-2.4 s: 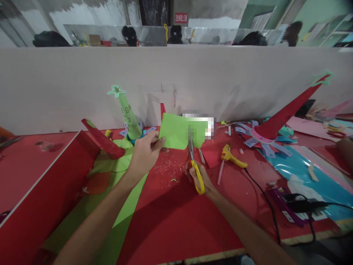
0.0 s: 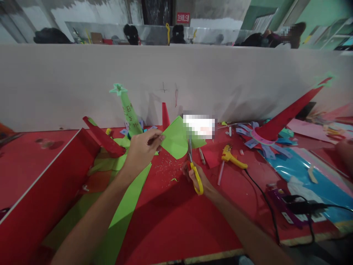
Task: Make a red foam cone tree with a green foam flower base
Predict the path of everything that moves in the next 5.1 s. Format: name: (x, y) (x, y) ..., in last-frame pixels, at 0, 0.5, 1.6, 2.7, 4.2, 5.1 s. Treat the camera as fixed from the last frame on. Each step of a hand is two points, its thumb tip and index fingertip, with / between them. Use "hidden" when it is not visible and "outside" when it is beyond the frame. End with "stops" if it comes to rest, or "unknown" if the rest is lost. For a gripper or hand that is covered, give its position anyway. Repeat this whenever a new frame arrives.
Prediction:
folded green foam flower piece: (175, 138) (173, 138) (171, 144) (168, 151) (169, 124) (176, 132)
green foam offcut: (197, 141) (196, 143) (191, 145) (185, 141) (181, 155) (181, 155)
left hand: (164, 136)/(163, 141) (161, 134)/(161, 138) (162, 135)/(162, 139) (163, 136)/(164, 140) (167, 134)/(163, 138) (179, 143)/(174, 141)

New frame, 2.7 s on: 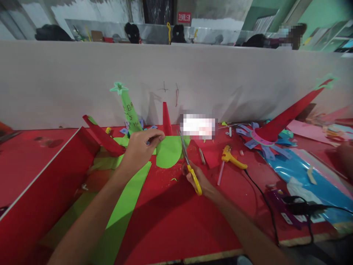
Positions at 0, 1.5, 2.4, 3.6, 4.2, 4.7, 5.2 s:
yellow-handled scissors: (188, 163) (194, 161) stops
folded green foam flower piece: (169, 151) (170, 123) (177, 131) (179, 137) (178, 134) (175, 128) (177, 132)
green foam offcut: (186, 141) (182, 155) stops
left hand: (163, 135)/(165, 140) (168, 134)/(164, 137) (180, 143)/(175, 140) (185, 147)/(181, 152) (181, 145)/(177, 146) (175, 139)/(172, 138) (174, 140)/(171, 149)
right hand: (184, 171)/(186, 172) (192, 171)/(188, 175) (189, 170)/(183, 171) (190, 169)/(188, 172) (188, 167)/(189, 172) (185, 168)/(190, 171) unknown

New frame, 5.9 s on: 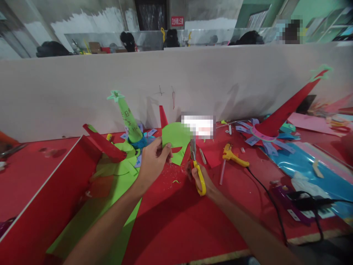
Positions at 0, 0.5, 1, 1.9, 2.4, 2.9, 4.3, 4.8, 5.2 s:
folded green foam flower piece: (176, 135) (177, 136) (178, 136) (167, 132) (173, 137) (171, 135) (173, 137) (171, 134) (170, 132)
left hand: (171, 143)/(169, 153) (173, 145)/(171, 153) (174, 145)/(173, 152) (177, 145)/(171, 148) (181, 148)/(177, 146) (179, 147)/(173, 144) (180, 147)/(178, 142) (175, 145)/(173, 140) (171, 143)/(170, 138)

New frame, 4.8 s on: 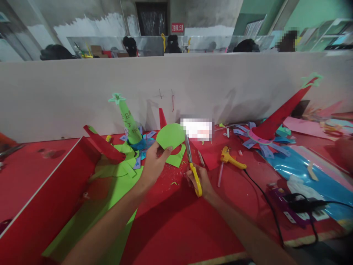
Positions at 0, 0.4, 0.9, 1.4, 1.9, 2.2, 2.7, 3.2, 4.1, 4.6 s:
yellow-handled scissors: (191, 162) (190, 162) (193, 161) (192, 161) (191, 162) (190, 161) (174, 170) (173, 173) (179, 187) (179, 187)
folded green foam flower piece: (170, 136) (169, 134) (174, 138) (172, 135) (168, 133) (162, 129) (168, 133) (168, 133) (184, 152) (185, 158)
left hand: (174, 147)/(172, 142) (170, 145)/(169, 140) (173, 147)/(172, 144) (167, 144)/(163, 148) (164, 140)/(159, 145) (158, 138)/(155, 137) (163, 141)/(155, 138) (163, 140)/(154, 130) (178, 156)/(179, 155) (178, 156)/(185, 153)
right hand: (184, 170)/(189, 173) (185, 169)/(187, 175) (188, 167)/(191, 175) (184, 168)/(191, 174) (182, 170)/(190, 174) (182, 169)/(188, 173) (181, 176)/(182, 174) (179, 178)/(179, 175) (200, 156)/(187, 165) (186, 167)/(186, 162)

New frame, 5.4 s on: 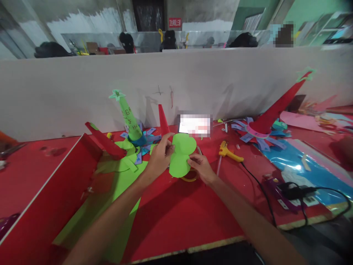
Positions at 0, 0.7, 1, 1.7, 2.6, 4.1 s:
folded green foam flower piece: (181, 155) (186, 156) (181, 150) (183, 151) (184, 154) (185, 148)
left hand: (173, 146)/(175, 135) (188, 158)/(184, 151) (176, 148)/(176, 146) (182, 150)/(177, 142) (176, 154)/(176, 144) (182, 154)/(180, 153)
right hand: (187, 160)/(186, 160) (182, 167)/(191, 170) (194, 153)/(198, 160) (192, 153)/(193, 155) (192, 152)/(187, 149) (187, 156)/(186, 159)

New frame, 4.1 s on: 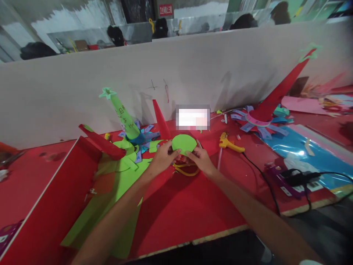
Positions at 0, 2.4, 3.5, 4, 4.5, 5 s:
folded green foam flower piece: (184, 144) (155, 125) (162, 133) (162, 132) (162, 132) (164, 135)
left hand: (181, 150)/(180, 148) (158, 132)/(149, 118) (160, 138)/(161, 125) (161, 138)/(160, 126) (163, 138)/(162, 127) (164, 140)/(164, 128)

